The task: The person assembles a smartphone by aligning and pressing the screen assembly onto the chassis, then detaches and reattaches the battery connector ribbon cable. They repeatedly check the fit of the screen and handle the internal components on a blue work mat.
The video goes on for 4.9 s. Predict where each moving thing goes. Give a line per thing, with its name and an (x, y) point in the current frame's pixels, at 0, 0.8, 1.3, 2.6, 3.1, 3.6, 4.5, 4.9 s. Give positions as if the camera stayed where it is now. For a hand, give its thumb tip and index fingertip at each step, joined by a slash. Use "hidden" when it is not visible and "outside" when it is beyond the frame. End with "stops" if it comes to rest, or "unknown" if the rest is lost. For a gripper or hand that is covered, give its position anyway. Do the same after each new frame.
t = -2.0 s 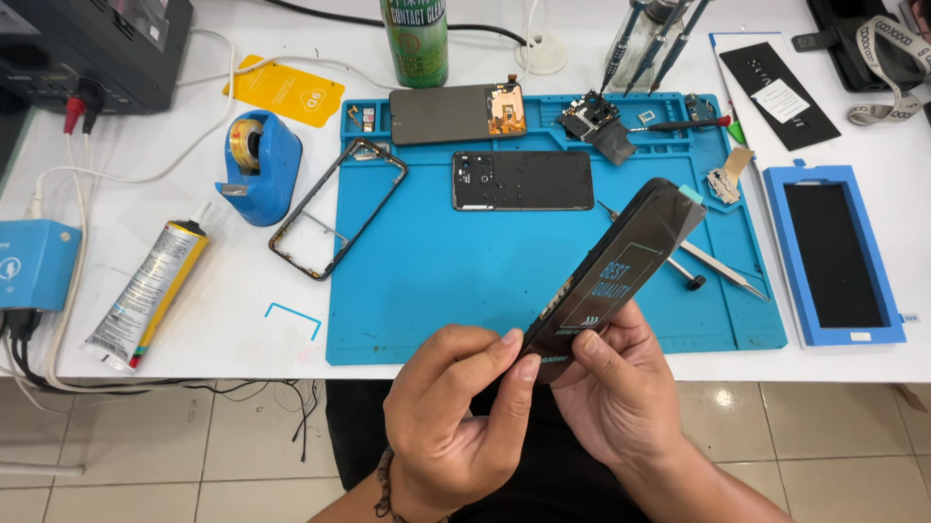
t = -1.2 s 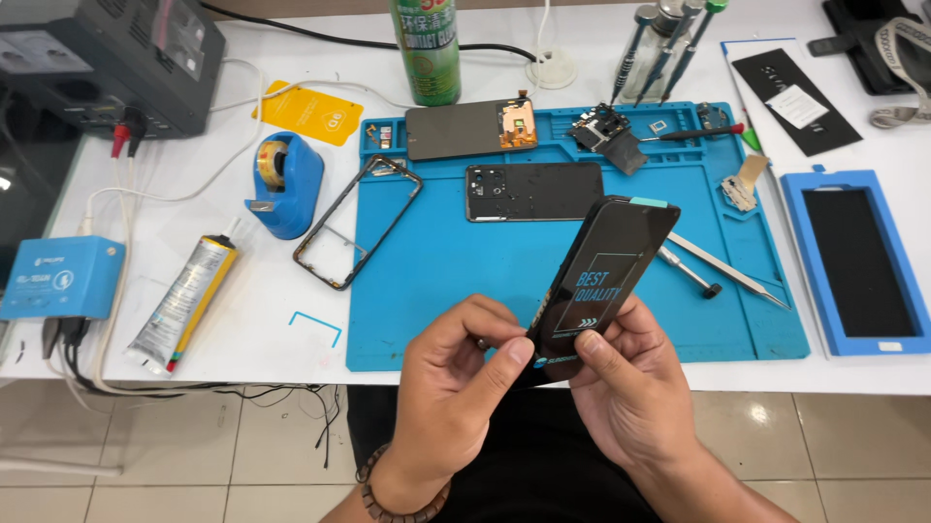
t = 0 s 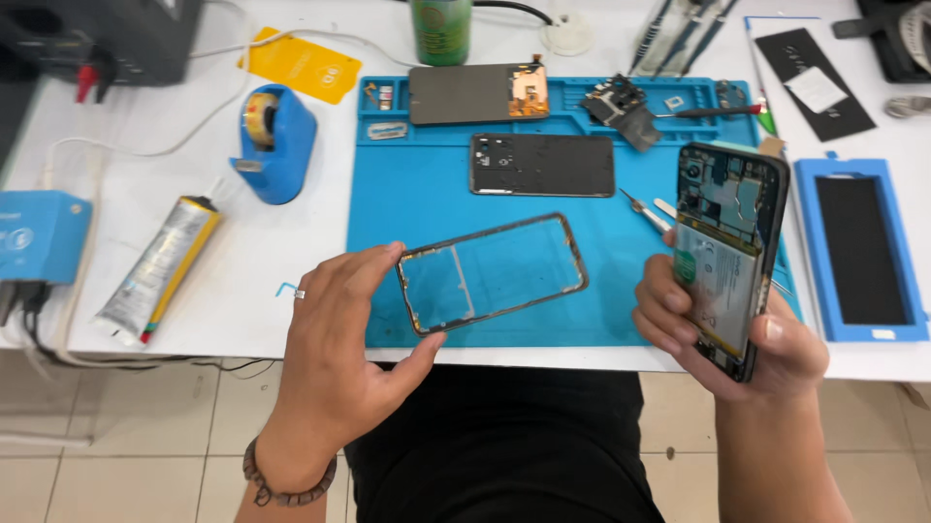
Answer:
opened smartphone with battery and new screen: (724, 259) (719, 232) (699, 226) (535, 326) (547, 306) (555, 284) (528, 276) (528, 277)
hollow black phone frame: (492, 273) (558, 298) (557, 298) (357, 215) stops
black motherboard cover with flap: (621, 112) (621, 112) (621, 112) (621, 112) (621, 112) (621, 112) (636, 98) (652, 48)
left hand: (439, 332)/(397, 251) (498, 342)/(480, 250) (499, 339)/(477, 251) (475, 314)/(465, 285) (529, 364)/(492, 239) (545, 319)/(558, 240) (533, 314)/(530, 232) (533, 314)/(530, 232)
right hand: (756, 324)/(666, 236) (791, 287)/(658, 219) (768, 278)/(669, 197) (648, 320)/(576, 319) (605, 299)/(579, 299) (598, 273)/(566, 266) (640, 80)/(642, 56) (675, 26)/(680, 20)

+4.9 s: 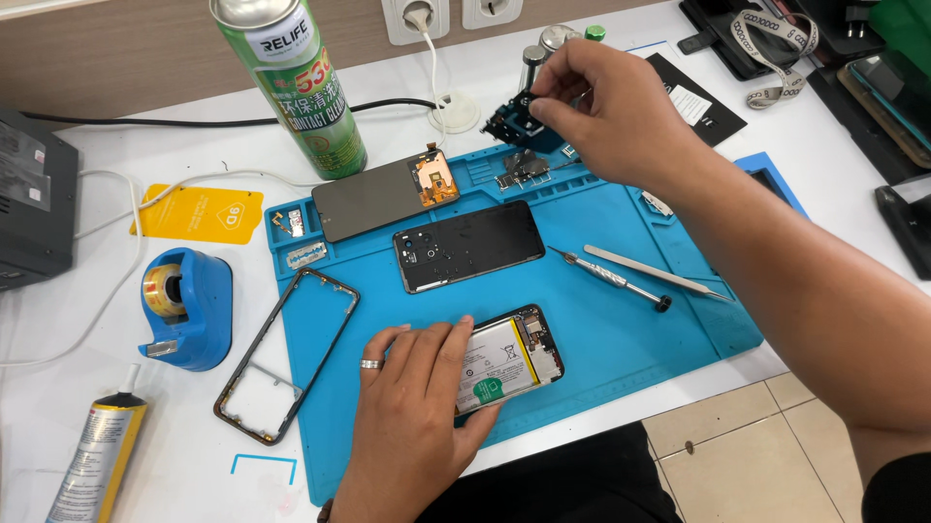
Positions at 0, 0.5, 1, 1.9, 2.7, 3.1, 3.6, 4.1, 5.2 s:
black motherboard cover with flap: (524, 125) (455, 159) (478, 161) stops
small black speaker module: (524, 167) hidden hidden (587, 314) (552, 331) (521, 342) (520, 353) stops
left hand: (497, 399)/(468, 322) (500, 397)/(468, 322) (500, 397)/(466, 320) (497, 403)/(466, 323) (525, 400)/(494, 339) (519, 397)/(507, 370) (515, 397)/(501, 394) (517, 385)/(515, 380) (526, 380)/(530, 367)
right hand: (537, 102)/(540, 96) (471, 177)/(463, 155) (541, 172)/(528, 154) (613, 306)/(616, 290) (567, 340)/(563, 331) (535, 342)/(522, 318) (533, 353)/(507, 325) (530, 352)/(500, 320) (530, 353)/(518, 327)

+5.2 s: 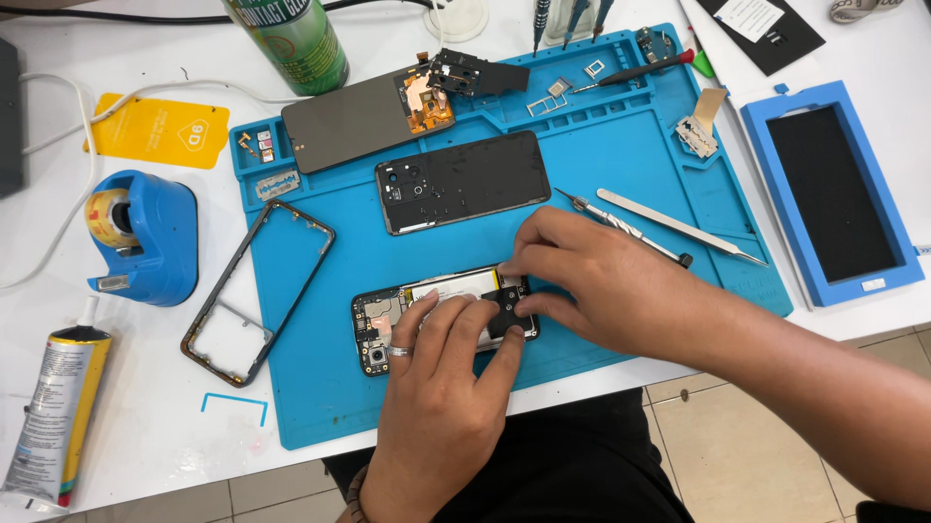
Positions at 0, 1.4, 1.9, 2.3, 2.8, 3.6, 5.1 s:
opened smartphone with battery and new screen: (444, 317) (447, 318) (466, 317) (466, 317) (466, 317) (466, 317) (448, 328)
silver precision screwdriver with black cap: (626, 228) (626, 228) (627, 230) (695, 255) (691, 259) (714, 316) (533, 275)
left hand: (511, 340)/(517, 325) (522, 350)/(528, 326) (493, 320)/(485, 275) (454, 190)/(455, 188) (451, 187)/(455, 184) (491, 347)/(503, 352) (536, 333)/(517, 294)
right hand: (521, 308)/(510, 278) (555, 310)/(525, 268) (667, 253)/(681, 249) (730, 248)/(721, 236) (686, 258)/(723, 227) (694, 333)/(820, 291) (539, 296)/(537, 266)

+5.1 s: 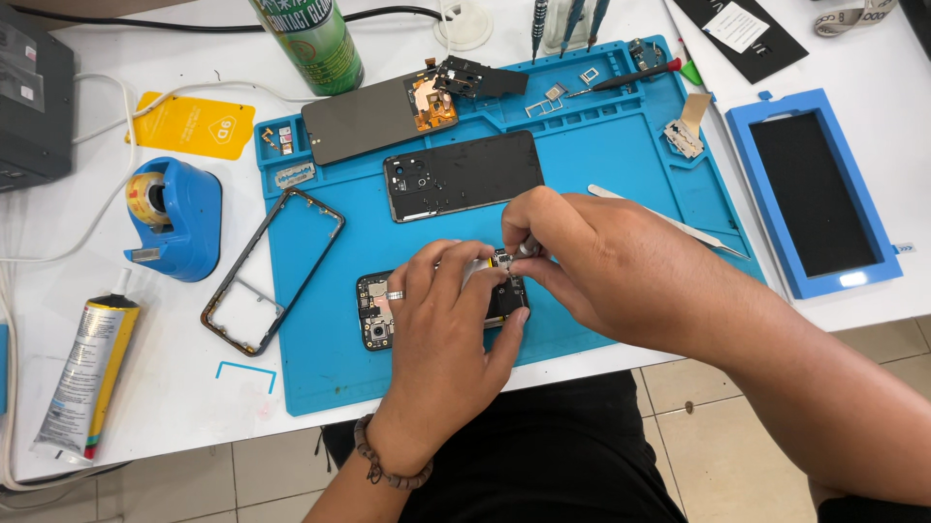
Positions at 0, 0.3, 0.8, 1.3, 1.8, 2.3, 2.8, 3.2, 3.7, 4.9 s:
silver precision screwdriver with black cap: (519, 254) (515, 254) (515, 254) (508, 257) (512, 253) (516, 250) (518, 249) (520, 248) (575, 248) (516, 265)
left hand: (522, 309)/(506, 273) (521, 311)/(506, 272) (522, 310)/(508, 277) (442, 233)/(439, 202) (435, 186)/(434, 184) (443, 179)/(434, 185) (422, 239)/(414, 228) (469, 308)/(449, 290) (459, 314)/(436, 296) (515, 324)/(489, 264)
right hand: (523, 272)/(521, 243) (515, 267)/(521, 246) (496, 277)/(531, 252) (516, 261)/(506, 246) (492, 270)/(511, 243) (508, 258)/(508, 240) (495, 280)/(498, 229) (502, 260)/(503, 221) (537, 274)/(594, 202) (510, 286)/(507, 261)

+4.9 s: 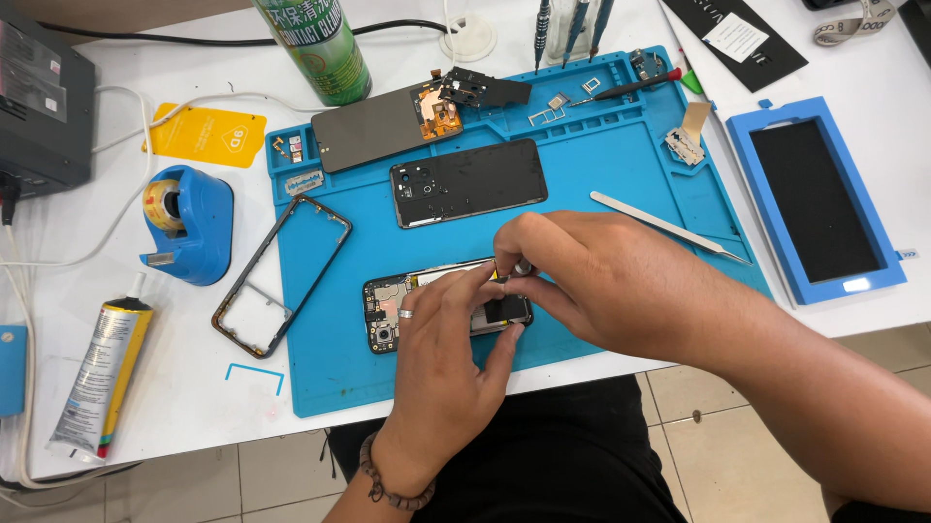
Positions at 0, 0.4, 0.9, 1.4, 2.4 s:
silver precision screwdriver with black cap: (519, 269) (509, 274) (507, 285) (505, 280) (521, 292)
left hand: (518, 327)/(493, 268) (512, 325)/(490, 269) (510, 326)/(481, 259) (406, 354)/(396, 307) (451, 59)/(445, 81)
right hand: (514, 290)/(511, 265) (498, 296)/(504, 266) (506, 293)/(495, 276) (491, 303)/(502, 258) (503, 304)/(516, 278)

